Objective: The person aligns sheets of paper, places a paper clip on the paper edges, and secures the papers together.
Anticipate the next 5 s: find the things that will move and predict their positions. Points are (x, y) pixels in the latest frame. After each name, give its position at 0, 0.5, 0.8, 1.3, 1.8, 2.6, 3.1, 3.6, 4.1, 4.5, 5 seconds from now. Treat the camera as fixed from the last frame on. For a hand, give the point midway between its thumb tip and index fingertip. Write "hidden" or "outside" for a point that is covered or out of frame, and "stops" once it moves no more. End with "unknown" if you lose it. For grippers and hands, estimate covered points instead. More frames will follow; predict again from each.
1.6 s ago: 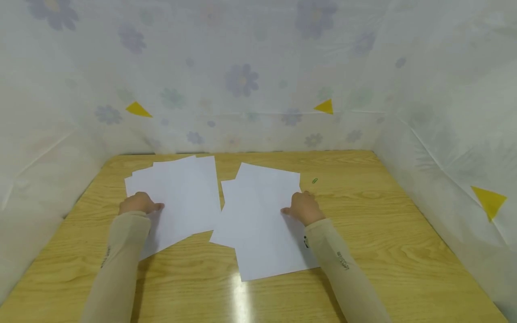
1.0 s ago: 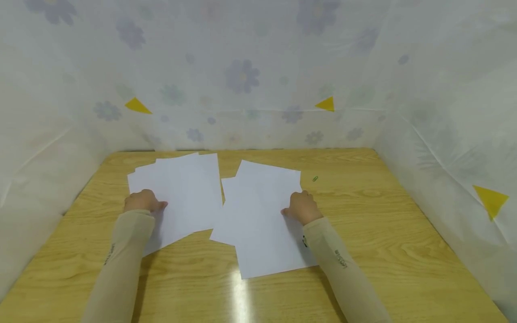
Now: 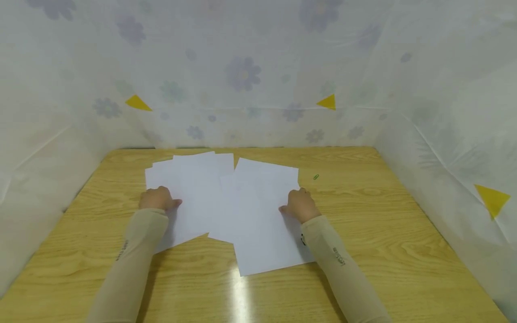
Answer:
stack of white paper sheets: (230, 207) (231, 207) (232, 208) (233, 209) (235, 209) (238, 209) (240, 210) stops
left hand: (173, 201) (179, 201) (180, 200) (186, 202) (191, 202) (200, 201) (205, 202) (209, 203) (202, 195) (189, 184) (187, 182)
right hand: (289, 205) (288, 205) (287, 205) (285, 205) (283, 204) (280, 203) (278, 202) (275, 202) (276, 200) (282, 190) (288, 184)

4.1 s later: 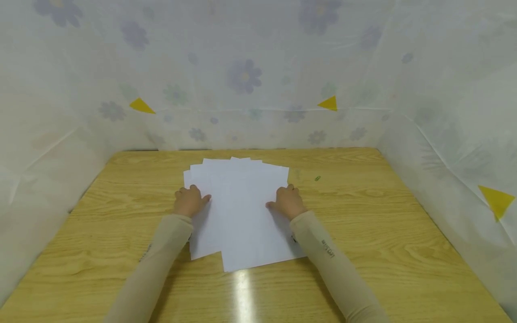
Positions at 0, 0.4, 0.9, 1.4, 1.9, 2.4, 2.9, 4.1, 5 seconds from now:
left hand: (204, 196) (191, 185) (189, 183) (195, 183) (199, 184) (206, 184) stops
right hand: (277, 201) (283, 191) (289, 185) (289, 185) (283, 186) (280, 188) (278, 189) (283, 190) (283, 191)

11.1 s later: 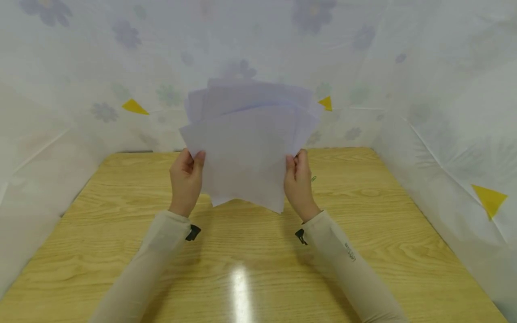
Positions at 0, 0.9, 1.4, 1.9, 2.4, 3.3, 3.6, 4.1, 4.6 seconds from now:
stack of white paper sheets: (247, 145) (248, 154) (247, 156) (247, 151) (247, 153) (248, 157) (250, 158) (250, 158) (247, 155)
left hand: (206, 153) (209, 159) (212, 163) (212, 162) (212, 165) (217, 167) (217, 168) (220, 170) (216, 167)
right hand: (291, 158) (291, 159) (288, 163) (289, 162) (289, 164) (290, 165) (289, 167) stops

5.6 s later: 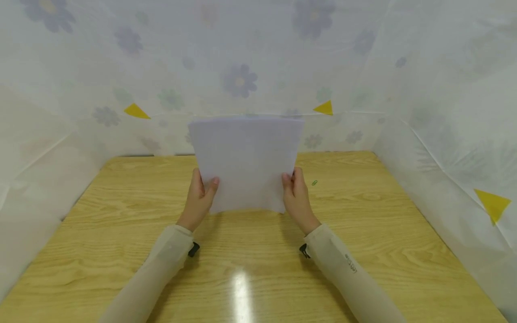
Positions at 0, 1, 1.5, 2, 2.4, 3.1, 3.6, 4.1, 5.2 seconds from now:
left hand: (217, 173) (213, 168) (214, 170) (211, 165) (211, 164) (214, 168) (216, 170) (217, 177) (219, 173)

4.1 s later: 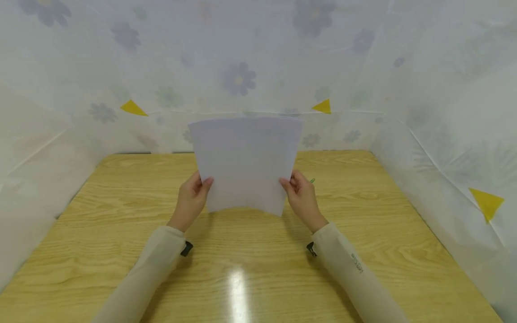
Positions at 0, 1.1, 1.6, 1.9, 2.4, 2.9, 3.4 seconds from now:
stack of white paper sheets: (246, 163) (249, 165) (248, 176) (250, 177) (251, 178) (248, 178) (253, 183)
left hand: (215, 176) (217, 171) (213, 167) (214, 166) (214, 165) (212, 164) (216, 167)
right hand: (283, 179) (289, 176) (288, 180) (289, 182) (290, 181) (291, 179) (297, 170)

